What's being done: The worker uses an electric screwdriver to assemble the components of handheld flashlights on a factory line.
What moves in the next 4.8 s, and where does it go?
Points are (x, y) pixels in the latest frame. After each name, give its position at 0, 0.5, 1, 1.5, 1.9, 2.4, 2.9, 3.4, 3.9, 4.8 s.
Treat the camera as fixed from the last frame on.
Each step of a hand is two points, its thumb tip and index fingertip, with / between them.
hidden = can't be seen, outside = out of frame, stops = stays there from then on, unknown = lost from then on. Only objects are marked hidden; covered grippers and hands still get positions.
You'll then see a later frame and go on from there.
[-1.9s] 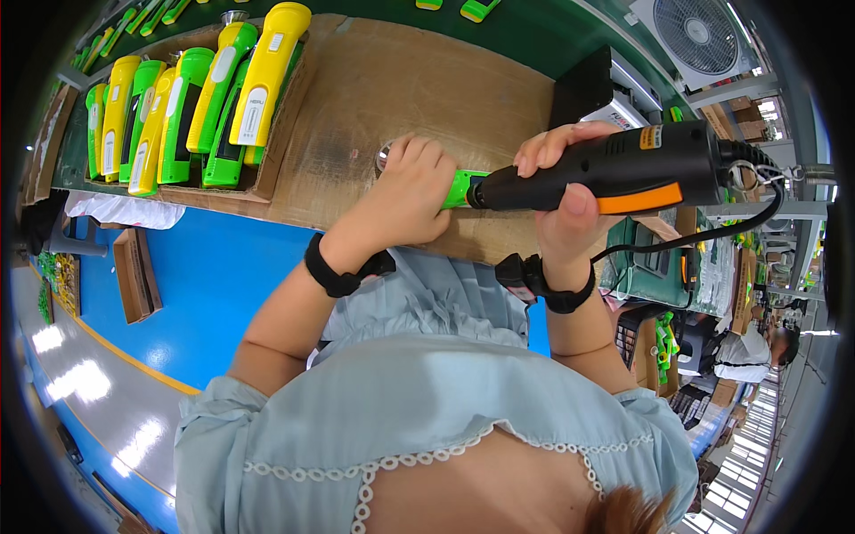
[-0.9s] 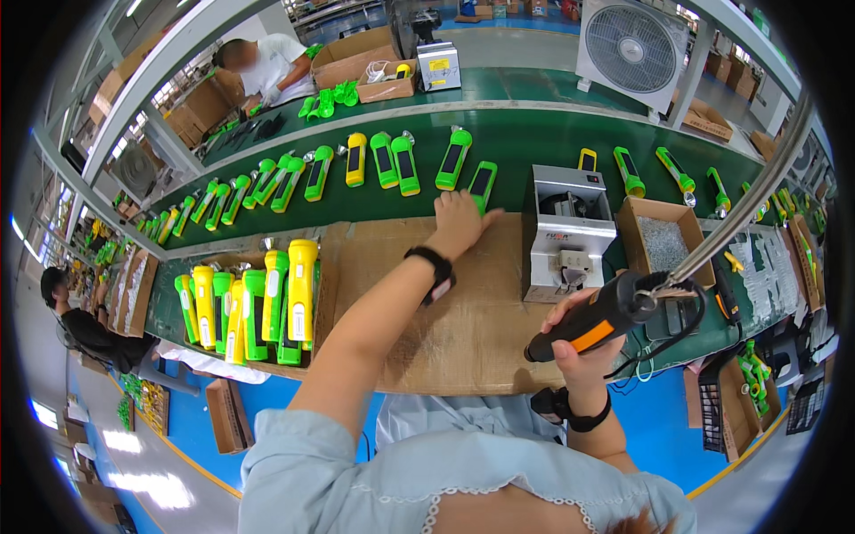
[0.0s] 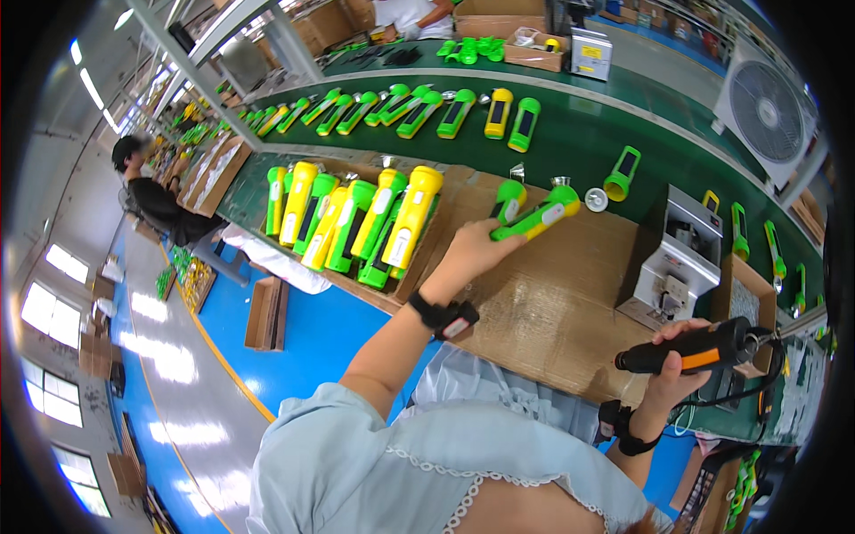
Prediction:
black and orange electric screwdriver: (688, 351) (674, 345) (668, 347) (683, 354) (711, 346) (726, 369) (733, 351) (752, 292) (724, 307) (687, 359)
green solar flashlight: (506, 206) (277, 179) (283, 181) (285, 185) (285, 185) (285, 185) (285, 185) hidden hidden hidden
green solar flashlight: (537, 215) (305, 182) (317, 187) (339, 183) stops
yellow solar flashlight: (498, 113) (498, 113) (498, 113) (498, 113) (498, 113) (514, 112) (511, 226) (489, 278) (516, 295) (486, 310)
green solar flashlight: (524, 124) (524, 124) (524, 124) (524, 124) (524, 124) (532, 127) (526, 255) (511, 303) (552, 295) (561, 318)
left hand: (520, 242)/(502, 234) (289, 220)/(276, 215) (305, 217)/(290, 204) (347, 210)/(314, 189) (529, 247)/(524, 217) (537, 143)/(511, 115) (521, 281)/(500, 232) (470, 336)/(508, 335) (558, 350)/(574, 316) (595, 362)/(601, 325)
right hand: (669, 354)/(694, 319) (672, 342)/(688, 311) (658, 348)/(678, 316) (666, 359)/(690, 325) (692, 350)/(717, 321) (720, 370)/(738, 343) (737, 350)/(756, 317) (754, 268)/(758, 261) (733, 286)/(731, 264) (687, 373)/(708, 325)

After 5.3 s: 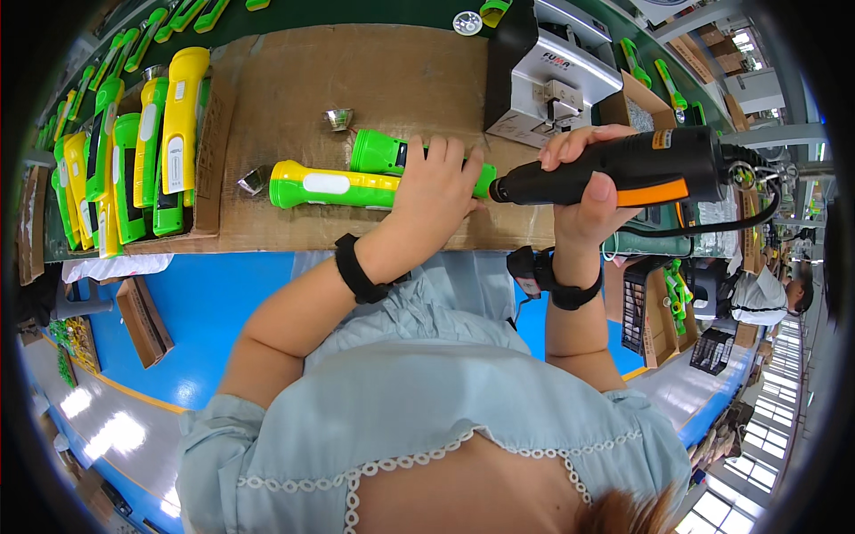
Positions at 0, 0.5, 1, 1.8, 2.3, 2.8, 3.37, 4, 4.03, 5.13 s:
black and orange electric screwdriver: (612, 171) (649, 168) (686, 118) (650, 146) (620, 121) (707, 132) (668, 150) (642, 208) (642, 205) (641, 215)
green solar flashlight: (422, 163) (424, 163) (429, 166) (450, 169) (448, 166) (479, 181) (506, 194) (484, 194) (484, 193) (493, 194)
left hand: (477, 206)/(478, 151) (452, 186)/(460, 147) (412, 186)/(418, 140) (416, 184)/(423, 146) (418, 183)/(423, 141) (442, 191)/(451, 154) (480, 209)/(485, 171) (483, 213)/(484, 176) (483, 213)/(483, 175) (473, 221)/(487, 175)
right hand: (583, 173)/(601, 128) (678, 186)/(664, 130) (688, 90)/(704, 88) (658, 146)/(649, 109) (578, 112)/(593, 92) (714, 114)/(720, 102) (691, 153)/(668, 109) (656, 249)/(651, 149) (660, 253)/(652, 148) (665, 290)/(658, 167)

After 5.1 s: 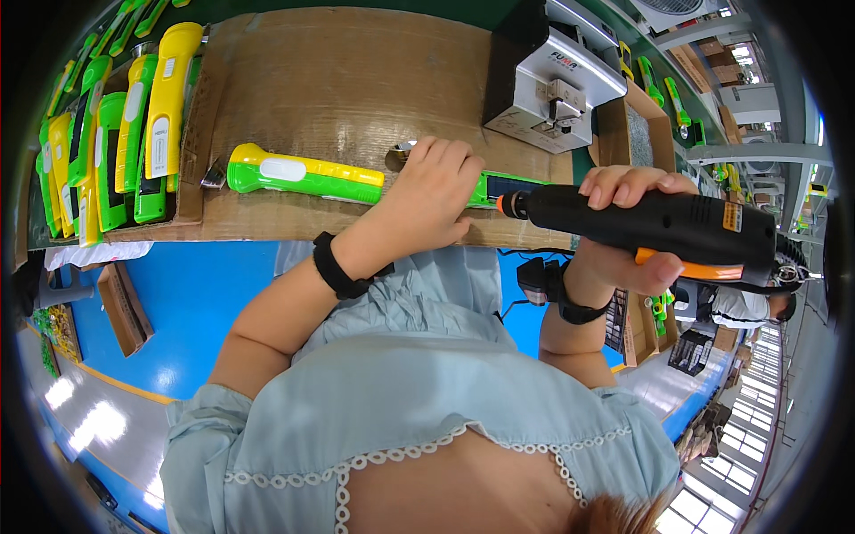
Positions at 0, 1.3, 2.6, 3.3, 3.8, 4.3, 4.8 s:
black and orange electric screwdriver: (644, 224) (696, 118) (674, 148) (631, 141) (629, 129) (608, 105) (763, 192)
green solar flashlight: (489, 190) (520, 205) (507, 206) (500, 200) (503, 200) (505, 196) (498, 163)
left hand: (465, 216)/(482, 169) (445, 214)/(466, 175) (453, 213)/(467, 170) (455, 209)/(470, 166) (454, 210)/(467, 164) (449, 207)/(462, 160) (406, 180)/(399, 146)
right hand: (664, 299)/(662, 177) (683, 88)/(698, 90) (699, 133)/(673, 102) (580, 138)/(594, 102) (586, 150)/(587, 98) (556, 110)/(557, 75) (765, 223)/(744, 137)

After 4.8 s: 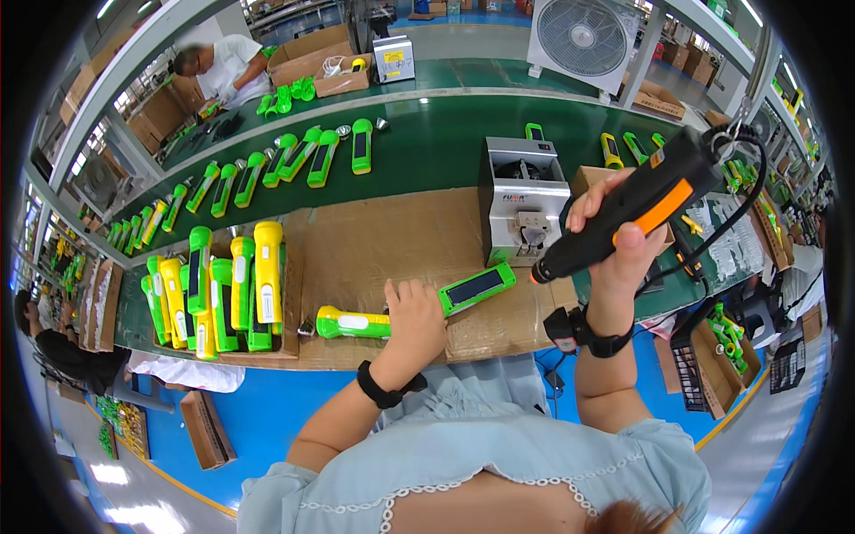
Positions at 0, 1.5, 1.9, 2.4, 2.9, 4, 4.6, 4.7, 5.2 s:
black and orange electric screwdriver: (631, 207) (592, 176) (605, 212) (577, 221) (557, 242) (603, 185) (563, 218) (555, 220) (543, 216)
yellow solar flashlight: (363, 324) (426, 300) (448, 305) (442, 289) (440, 289) (442, 300) stops
green solar flashlight: (465, 292) (475, 136) stops
left hand: (440, 320)/(429, 297) (427, 318)/(420, 289) (445, 314)/(444, 298) (457, 309)/(459, 278) (459, 310)/(460, 277) (464, 316)/(461, 286) (488, 315)/(487, 288) stops
right hand: (624, 232)/(609, 178) (569, 170)/(575, 161) (595, 205)/(594, 187) (577, 221)/(571, 198) (538, 257)/(546, 224) (591, 167)/(603, 156) (556, 212)/(552, 198) (547, 219)/(544, 200) (525, 220)/(526, 205)

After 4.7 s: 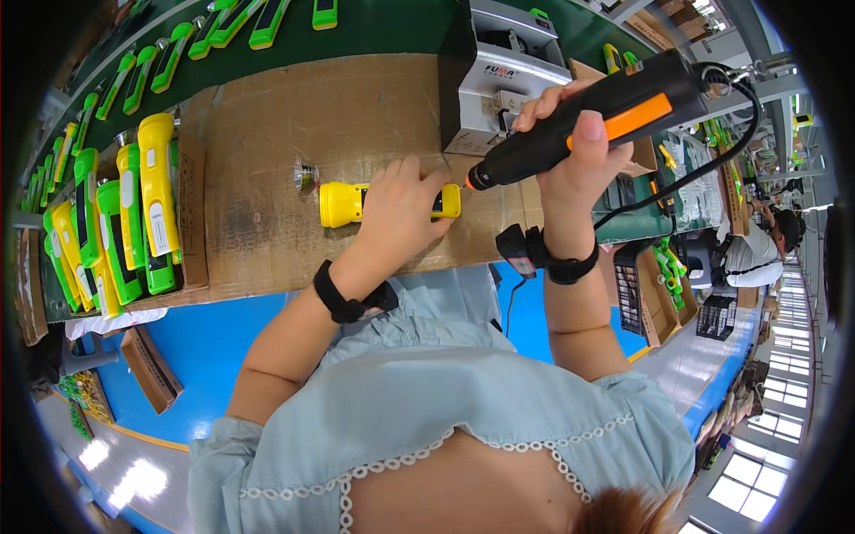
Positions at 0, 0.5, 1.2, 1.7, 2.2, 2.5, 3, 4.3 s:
black and orange electric screwdriver: (588, 120) (566, 108) (558, 121) (627, 84) (588, 163) (550, 169) (515, 187) (594, 117)
yellow solar flashlight: (390, 203) (390, 202) (389, 201) (385, 207) (432, 208) (428, 208) (417, 212) (436, 210)
left hand: (444, 216)/(446, 181) (445, 219)/(445, 183) (447, 216)/(443, 181) (376, 218)/(365, 177) (416, 230)/(411, 191) (419, 228)/(415, 192) (422, 230)/(415, 197) (397, 234)/(402, 187)
right hand: (584, 116)/(568, 88) (544, 108)/(536, 86) (548, 110)/(543, 88) (623, 52)/(618, 53) (617, 179)/(580, 107) (543, 199)/(532, 120) (468, 225)/(484, 142) (594, 100)/(571, 77)

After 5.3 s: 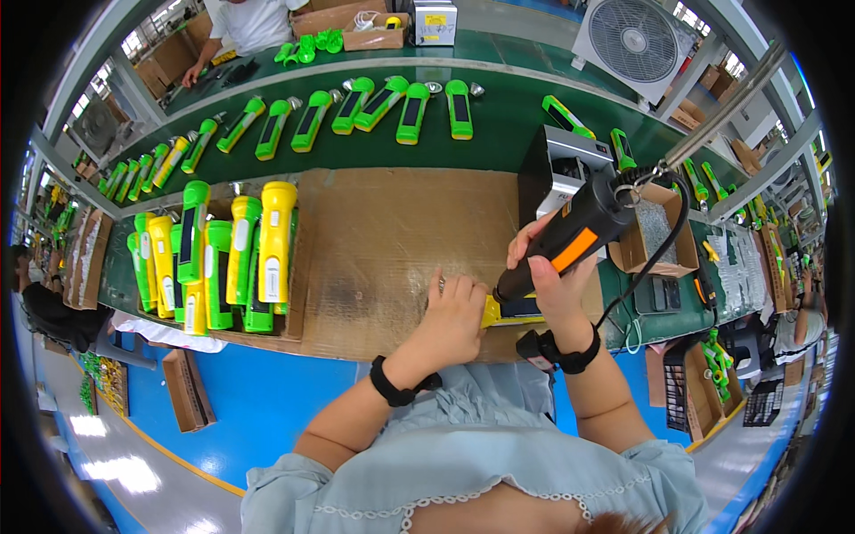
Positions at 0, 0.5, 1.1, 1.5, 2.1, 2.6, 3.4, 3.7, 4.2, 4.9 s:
black and orange electric screwdriver: (568, 240) (701, 264) (678, 273) (655, 266) (628, 269) (642, 266) (695, 250) (691, 219) (664, 208) (631, 309)
yellow solar flashlight: (500, 311) (449, 275) (513, 126) (513, 126) (513, 126) (513, 126) (513, 126) (513, 126) (513, 126) hidden
green solar flashlight: (460, 109) (460, 109) (469, 104) (424, 156) (343, 154) (301, 243) (293, 240) stops
green solar flashlight: (413, 113) (413, 113) (426, 109) (393, 141) (311, 143) (273, 242) (271, 260) stops
green solar flashlight: (381, 103) (381, 103) (381, 103) (381, 103) (381, 103) (381, 103) (427, 139) (429, 213) (443, 289) (471, 312)
green solar flashlight: (351, 105) (351, 105) (351, 105) (351, 105) (351, 105) (351, 105) (391, 134) (383, 203) (371, 241) (371, 241)
left hand: (480, 330)/(486, 290) (446, 310)/(421, 280) (472, 127)/(434, 111) (407, 174)/(382, 163) (328, 174)/(311, 162) (308, 271)/(279, 246) (411, 166)/(387, 140) (407, 254)/(380, 227) (417, 342)/(436, 293) (505, 323)/(492, 291)
right hand: (520, 261)/(536, 232) (696, 293)/(680, 229) (650, 280)/(663, 250) (632, 277)/(646, 243) (623, 280)/(626, 244) (629, 279)/(634, 243) (681, 246)/(688, 222) (683, 204)/(684, 186) (658, 190)/(656, 182) (638, 322)/(634, 266)

